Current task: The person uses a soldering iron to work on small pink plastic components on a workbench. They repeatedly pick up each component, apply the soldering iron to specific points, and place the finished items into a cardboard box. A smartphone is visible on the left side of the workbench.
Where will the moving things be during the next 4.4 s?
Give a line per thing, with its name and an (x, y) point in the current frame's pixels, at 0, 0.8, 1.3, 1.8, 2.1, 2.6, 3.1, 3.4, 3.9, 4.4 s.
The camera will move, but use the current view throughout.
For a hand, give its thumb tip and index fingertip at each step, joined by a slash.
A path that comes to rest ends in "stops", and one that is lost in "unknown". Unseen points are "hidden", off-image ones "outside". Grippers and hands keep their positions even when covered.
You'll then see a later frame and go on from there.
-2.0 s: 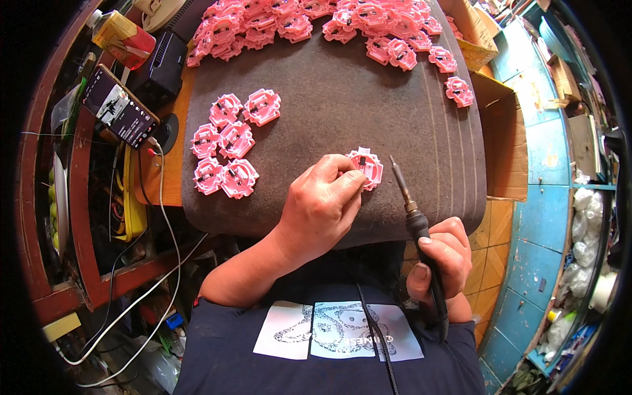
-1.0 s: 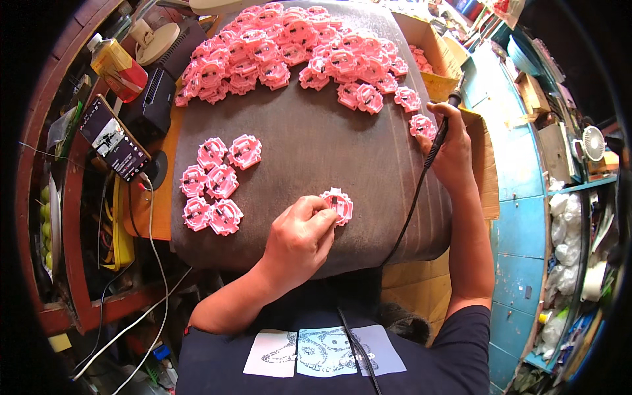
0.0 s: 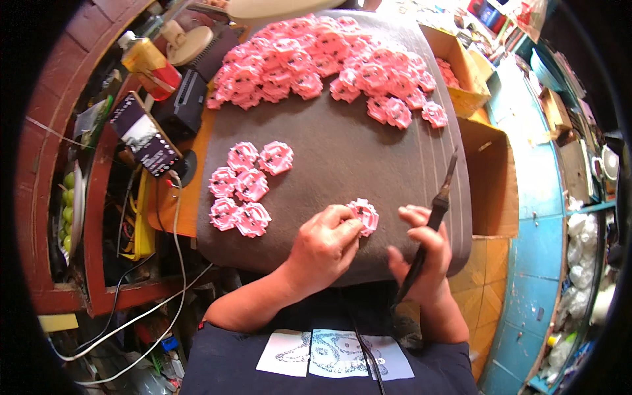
black soldering iron: (438, 209) (446, 181) (461, 199) (410, 189) (408, 193) (412, 190) (415, 212) (412, 209) (411, 265) (396, 267)
pink plastic component: (361, 217) (418, 207) hidden hidden hidden hidden hidden hidden hidden hidden
pink plastic component: (276, 158) (279, 150) (355, 201) (362, 211) stops
left hand: (357, 235)/(362, 226) (287, 173)/(289, 155) (349, 230)/(362, 215) (352, 237)/(365, 225) (362, 236)/(368, 222) (364, 234)/(369, 224) (366, 231)/(366, 223) (364, 230)/(367, 223) stops
right hand: (391, 247)/(411, 227) (414, 217)/(424, 193) (415, 228)/(436, 209) (379, 228)/(383, 215) (376, 231)/(382, 219) (378, 234)/(386, 218) (374, 244)/(382, 236) (370, 247)/(381, 234) (398, 302)/(415, 274) (391, 293)/(400, 275)

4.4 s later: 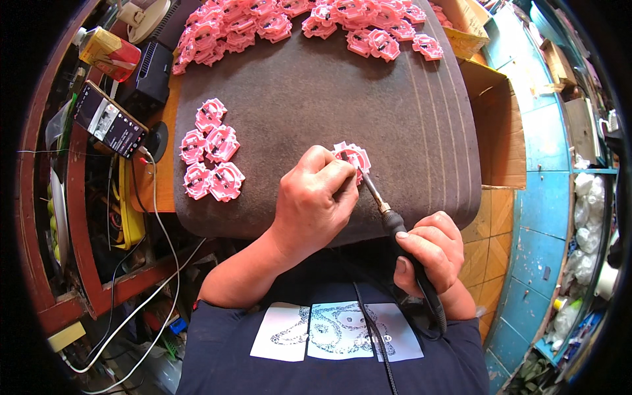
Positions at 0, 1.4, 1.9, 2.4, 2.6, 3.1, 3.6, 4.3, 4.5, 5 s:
black soldering iron: (393, 223) (393, 223) (395, 222) (394, 222) (409, 217) (421, 158) (389, 124) (379, 121) stops
right hand: (390, 254)/(399, 234) (390, 254)/(400, 234) (393, 254)/(404, 234) (393, 254)/(404, 233) (402, 253)/(418, 228) (393, 201)/(397, 179) (361, 189)/(362, 148) (361, 184)/(356, 147) stops

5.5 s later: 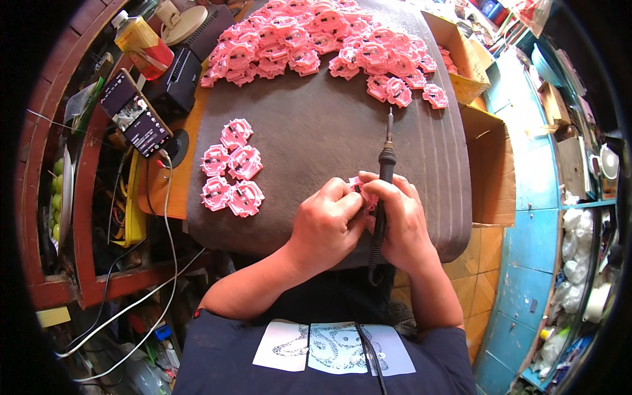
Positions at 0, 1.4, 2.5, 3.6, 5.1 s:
black soldering iron: (387, 163) (377, 187) (395, 184) (392, 215) (367, 251)
pink plastic component: (362, 193) (426, 176) stops
pink plastic component: (246, 198) (325, 203) (329, 200) stops
left hand: (364, 209)/(365, 201) (328, 231)/(331, 215) (334, 219)/(335, 208) (327, 215)/(330, 207) (325, 215)/(327, 207)
right hand: (371, 210)/(365, 185) (341, 225)/(344, 210) (351, 222)/(358, 209) (361, 289)/(392, 232) (367, 276)/(374, 261)

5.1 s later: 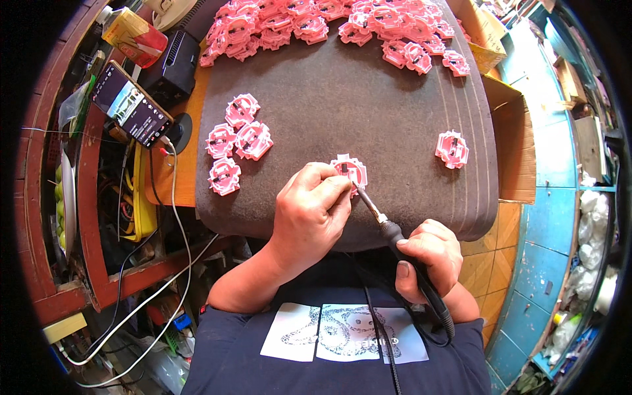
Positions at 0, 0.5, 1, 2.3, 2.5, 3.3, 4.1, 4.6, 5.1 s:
black soldering iron: (392, 233) (406, 228) (411, 176) (367, 135) (370, 134) (409, 131) (393, 150) (382, 146) (393, 142)
pink plastic component: (349, 174) (348, 174) (349, 174) (353, 174) (354, 173) (378, 163) (418, 143) stops
pink plastic component: (254, 140) (254, 140) (254, 140) (254, 140) (254, 140) (256, 138) (342, 174) (346, 170) (352, 171)
left hand: (344, 193)/(346, 184) (344, 193)/(346, 184) (345, 192)/(347, 184) (351, 193)/(354, 179) (352, 194)/(355, 179) (269, 160)/(263, 146) (338, 202)/(342, 184) (345, 196)/(351, 182) (354, 193)/(359, 180)
right hand: (392, 260)/(400, 244) (403, 260)/(415, 240) (390, 214)/(391, 194) (361, 195)/(350, 156) (361, 196)/(352, 156) (381, 177)/(390, 143) (370, 194)/(369, 174) (366, 192)/(361, 174) (367, 192)/(372, 168)

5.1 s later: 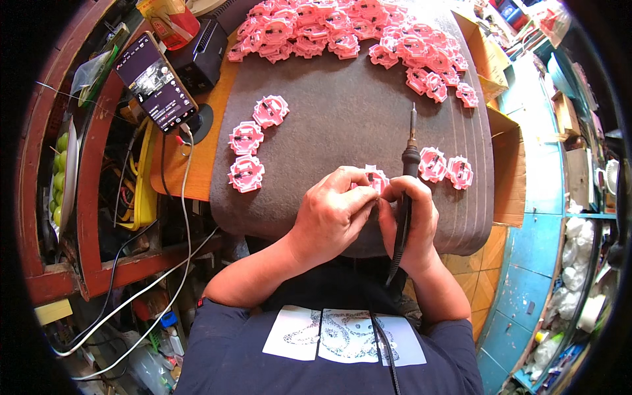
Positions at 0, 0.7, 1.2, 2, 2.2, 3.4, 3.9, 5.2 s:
black soldering iron: (411, 161) (405, 180) (440, 206) (407, 237) (410, 237) (429, 222) (416, 168) (391, 157)
right hand: (382, 203)/(392, 182) (373, 221)/(379, 199) (411, 276)/(439, 217) (401, 263)/(415, 246) (402, 263)/(417, 247) (416, 252)/(435, 232) (384, 212)/(397, 182) (372, 206)/(377, 169)

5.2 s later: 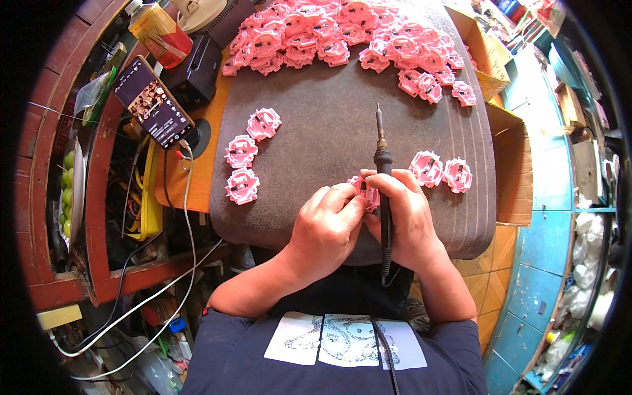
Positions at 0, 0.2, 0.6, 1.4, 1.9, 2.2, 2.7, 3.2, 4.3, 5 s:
black soldering iron: (383, 163) (383, 162) (396, 158) (407, 189) (408, 176) (412, 174) (406, 195) (427, 212) (407, 250) (406, 249)
pink plastic component: (364, 193) (364, 193) (371, 187) (427, 165) stops
pink plastic component: (263, 123) (263, 123) (269, 115) (368, 194) (373, 188) stops
left hand: (357, 212)/(364, 197) (358, 210)/(365, 196) (286, 147)/(282, 126) (367, 214)/(370, 189) (370, 217)/(380, 199) (371, 213)/(380, 199) (373, 207)/(376, 200) (369, 207)/(373, 198) stops
right hand: (367, 213)/(368, 176) (368, 211)/(369, 176) (376, 201)/(378, 169) (378, 222)/(388, 207) (383, 213)/(390, 191) (386, 211)/(394, 191) (376, 231)/(381, 213) (389, 253)/(409, 221) (401, 279)/(412, 258) (402, 276)/(414, 255)

